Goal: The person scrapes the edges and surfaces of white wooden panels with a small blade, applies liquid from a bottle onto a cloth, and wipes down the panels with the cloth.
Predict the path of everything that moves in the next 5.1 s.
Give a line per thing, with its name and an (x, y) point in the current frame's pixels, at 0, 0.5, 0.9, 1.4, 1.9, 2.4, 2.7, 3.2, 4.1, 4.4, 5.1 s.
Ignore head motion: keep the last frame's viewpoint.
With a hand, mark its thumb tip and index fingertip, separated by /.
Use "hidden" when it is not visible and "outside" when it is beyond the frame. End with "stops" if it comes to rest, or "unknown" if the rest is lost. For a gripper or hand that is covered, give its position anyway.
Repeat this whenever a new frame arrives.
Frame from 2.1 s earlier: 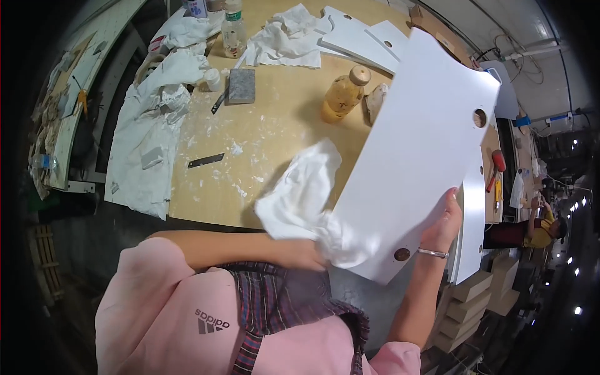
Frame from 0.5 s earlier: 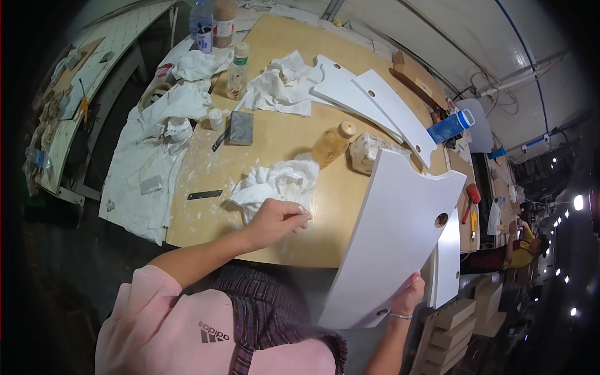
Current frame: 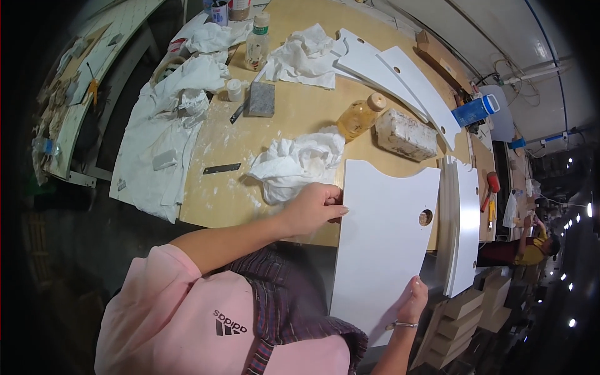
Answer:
white wiping cloth: (297, 164) (297, 164) (297, 164) (308, 156) (306, 155) (295, 155) stops
white panel with two holes: (382, 248) (380, 235) (383, 228) (378, 232) (375, 232) (394, 227) (396, 230) (380, 237) (374, 235) stops
small dark scraper blade: (222, 169) (222, 169) (222, 169) (222, 169) (222, 169) (222, 169) (222, 169) (216, 169) (346, 224) (353, 216) (262, 195)
left hand: (346, 209)/(345, 211) (340, 205)/(344, 203) (340, 216)/(348, 207) (305, 183)/(309, 166) (312, 163)/(322, 152) (357, 205)/(353, 208) (355, 211)/(356, 207) (247, 171)/(248, 166) (343, 224)/(345, 225) (350, 229)/(348, 229) (256, 203)/(259, 199)
right hand: (418, 275)/(413, 289) (417, 261)/(417, 273) (421, 254)/(421, 267) (416, 250)/(411, 255) (413, 250)/(405, 255) (433, 264)/(432, 279) (433, 268)/(432, 283) (420, 263)/(413, 263) (405, 236)/(402, 244) stops

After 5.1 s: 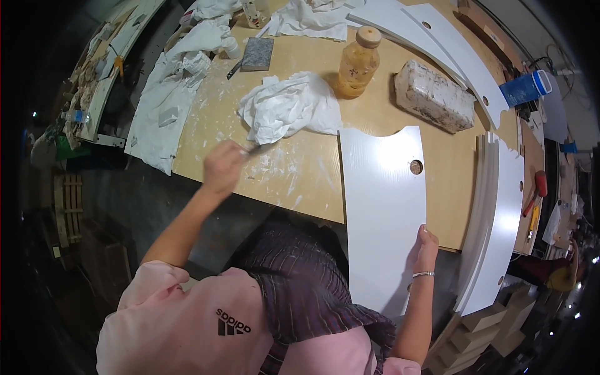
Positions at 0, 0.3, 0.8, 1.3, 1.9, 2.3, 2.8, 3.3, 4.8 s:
white wiping cloth: (288, 106) (300, 101) (337, 91) (321, 110) (321, 110) (321, 110) (321, 110) (328, 119) (320, 118)
white panel with two holes: (384, 216) (386, 214) (409, 224) (424, 237) (407, 243) (378, 252) (484, 261) (508, 223) (503, 224)
small dark scraper blade: (255, 150) (212, 116) stops
left hand: (240, 157)/(243, 152) (283, 115)/(284, 97) (340, 123)/(347, 110) (349, 136)/(354, 118) (346, 190)/(351, 171) (316, 199)/(311, 186) (326, 156)/(326, 165) (311, 124)/(309, 109) (332, 118)/(323, 91)
right hand: (423, 224)/(421, 236) (426, 225)/(425, 238) (443, 248)/(442, 263) (453, 273)/(447, 287) (446, 276)/(434, 278) (434, 284)/(424, 293) (508, 287)/(501, 292) (526, 232)/(522, 229) (384, 298)/(390, 295)

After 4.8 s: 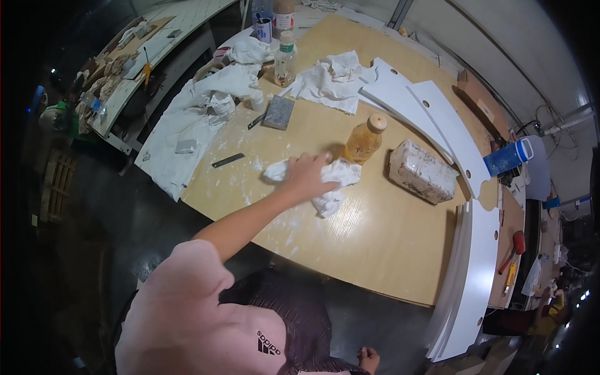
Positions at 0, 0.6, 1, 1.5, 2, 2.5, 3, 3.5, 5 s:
white wiping cloth: (321, 181) (337, 159) (340, 161) (295, 173) (246, 164) (235, 164) (305, 177) stops
white panel with two holes: (476, 277) (476, 277) (476, 277) (476, 277) (476, 277) (476, 277) (471, 277) (465, 266) hidden
stack of white panels: (467, 278) (467, 278) (467, 278) (467, 278) (467, 278) (467, 278) (465, 279) (459, 269) (404, 226)
plastic bottle of amber liquid: (364, 140) (327, 87) stops
left hand: (332, 184)/(329, 158) (331, 112)/(318, 95) (353, 171)/(351, 158) (291, 176)/(293, 172) (230, 127)/(239, 118) (229, 119)/(246, 106) (483, 182)/(472, 175) (486, 217)/(472, 217) (278, 171)/(311, 165)
right hand: (358, 348)/(364, 345) (341, 351)/(340, 352) (341, 351)/(339, 352) (333, 351)/(329, 352) (331, 323)/(329, 323) (370, 357)/(365, 357) (455, 343)/(451, 332) (464, 330)/(456, 321) (502, 245)/(491, 233)

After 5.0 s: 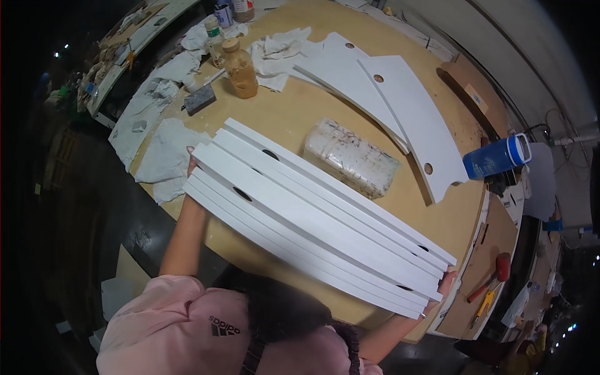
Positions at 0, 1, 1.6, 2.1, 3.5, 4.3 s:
white wiping cloth: (169, 157) (169, 157) (220, 157) (327, 189) (164, 150) (195, 123)
stack of white panels: (314, 220) (307, 230) (323, 248) (317, 253) (300, 240) hidden
left hand: (187, 149)/(221, 144) (192, 145)/(202, 132) (253, 212)/(272, 173) (362, 220)/(378, 196) (157, 117)/(157, 129) (204, 82)/(216, 80)
right hand: (457, 275)/(445, 254) (443, 294)/(443, 269) (437, 293)/(442, 268) (433, 293)/(435, 270) (435, 294)/(433, 270) unknown

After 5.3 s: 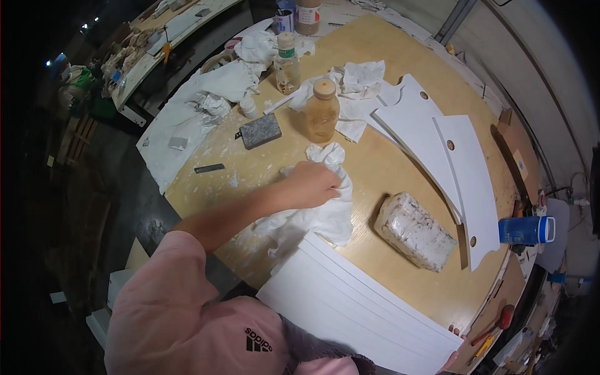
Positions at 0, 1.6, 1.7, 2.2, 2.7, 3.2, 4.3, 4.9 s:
white wiping cloth: (314, 206) (333, 193) (333, 193) (333, 193) (333, 193) (333, 193) (338, 196) (425, 325)
stack of white panels: hidden (354, 304) (354, 305) (353, 305) (354, 303) (354, 303) (353, 304) (380, 319)
plastic bottle of amber liquid: (322, 112) (273, 154) (275, 154) (272, 151) (270, 155) (267, 156) (315, 120) (315, 120)
left hand: (334, 194)/(335, 182) (278, 157)/(298, 150) (280, 156)/(300, 150) (280, 160)/(296, 147) (278, 157)/(293, 151) (276, 159)/(288, 151) (323, 186)/(323, 177) (397, 357)/(407, 355)

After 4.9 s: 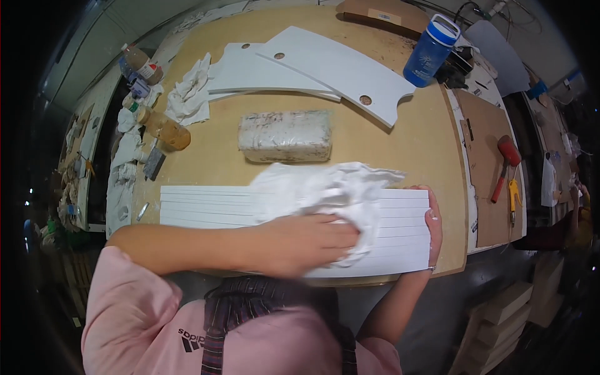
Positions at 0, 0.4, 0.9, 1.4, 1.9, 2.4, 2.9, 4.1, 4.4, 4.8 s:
white wiping cloth: (323, 202) (353, 195) (393, 175) (402, 204) (396, 188) (382, 212) (293, 201) (174, 210) (154, 210) (209, 218)
stack of white panels: (295, 232) (313, 233) (311, 235) (307, 235) (314, 239) (312, 228) (323, 228) (279, 227) (269, 223) (283, 234)
left hand: (328, 259)/(349, 251) (353, 247)/(370, 235) (389, 213)/(398, 206) (367, 244)/(383, 241) (396, 233)/(401, 227) (377, 284)/(384, 278) (310, 276)/(313, 261) (233, 226)/(236, 204) (202, 212)/(208, 197) (276, 259)/(289, 243)
right hand: (433, 208)/(421, 187) (430, 206)/(412, 188) (424, 201)/(411, 184) (418, 205)/(408, 191) (418, 201)/(409, 186) (414, 201)/(402, 188) (419, 201)/(411, 188) (336, 274)/(324, 202) (341, 270)/(327, 204) (332, 273)/(328, 201)

